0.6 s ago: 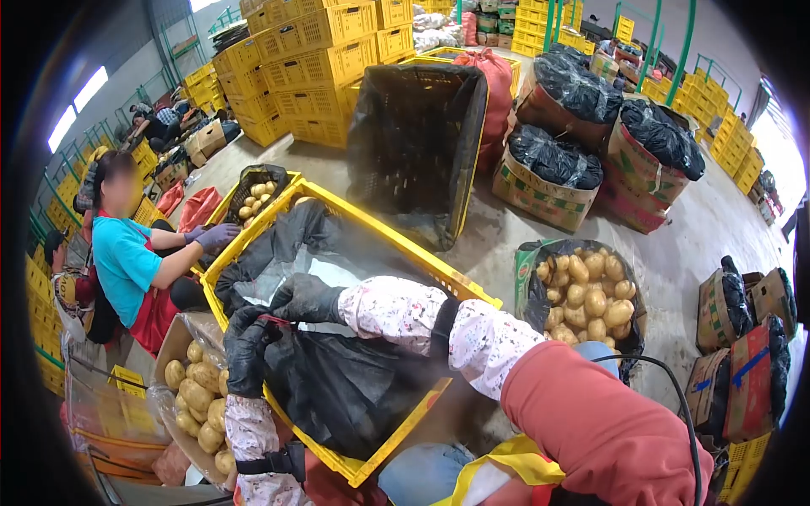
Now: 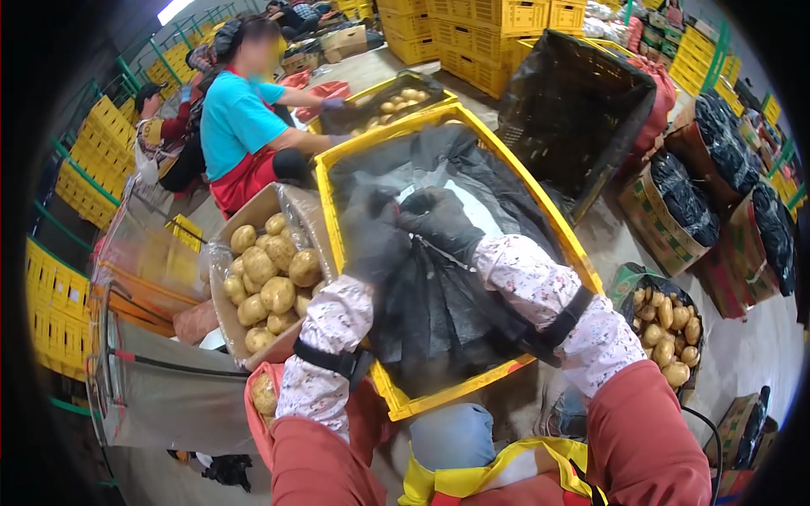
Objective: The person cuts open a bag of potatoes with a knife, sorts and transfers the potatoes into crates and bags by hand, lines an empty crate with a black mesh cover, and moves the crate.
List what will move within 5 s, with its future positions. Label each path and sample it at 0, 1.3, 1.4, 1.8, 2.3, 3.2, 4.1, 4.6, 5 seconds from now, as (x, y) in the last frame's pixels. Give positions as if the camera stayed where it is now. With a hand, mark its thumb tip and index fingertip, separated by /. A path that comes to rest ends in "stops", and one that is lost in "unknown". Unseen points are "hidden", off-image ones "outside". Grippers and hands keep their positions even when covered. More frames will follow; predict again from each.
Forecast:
yellow crate with black mesh liner: (443, 259) (443, 259) (443, 259) (443, 259) (449, 238) (442, 252) (455, 312) (476, 286) (467, 266)
small knife: hidden (446, 200) (437, 201) (476, 217) (514, 379) (596, 369) hidden hidden hidden
red string: (411, 235) (418, 202) (422, 206) (437, 233) (438, 236) (442, 240) (390, 261) (435, 253) (444, 262)
left hand: (396, 204)/(392, 193) (377, 205)/(383, 201) (382, 205)/(395, 206) (430, 301)/(429, 288) (446, 383)/(431, 384) (440, 380)/(435, 375) (424, 422)/(418, 410) (442, 417)/(435, 409) (436, 403)/(437, 400)
right hand: (395, 219)/(404, 215) (439, 197)/(443, 189) (442, 205)/(446, 197) (474, 222)/(475, 213) (523, 383)/(513, 360) (554, 347)/(567, 324) (565, 339)/(571, 326) (573, 351)/(551, 334) (570, 356)/(566, 338)

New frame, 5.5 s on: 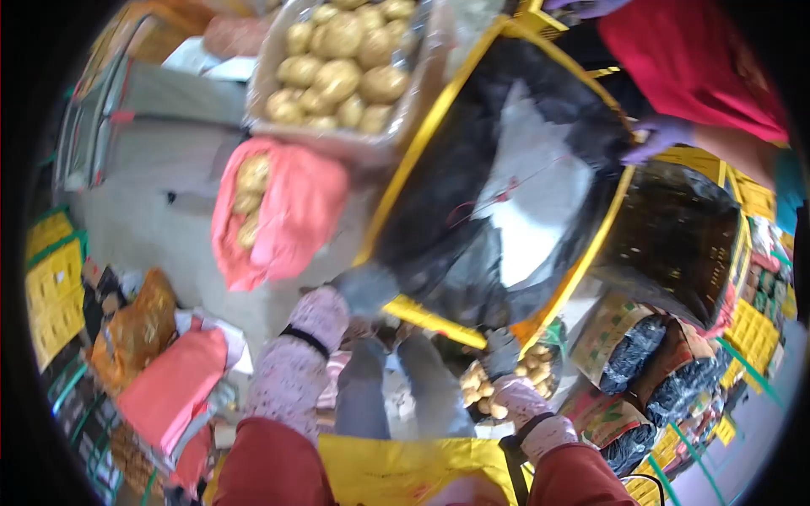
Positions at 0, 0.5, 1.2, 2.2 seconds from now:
yellow crate with black mesh liner: (504, 196) (492, 208) (504, 216) (482, 222)
right hand: (480, 340)/(485, 336) (471, 339)/(487, 331) (476, 342)/(486, 329) (429, 337)/(444, 336)

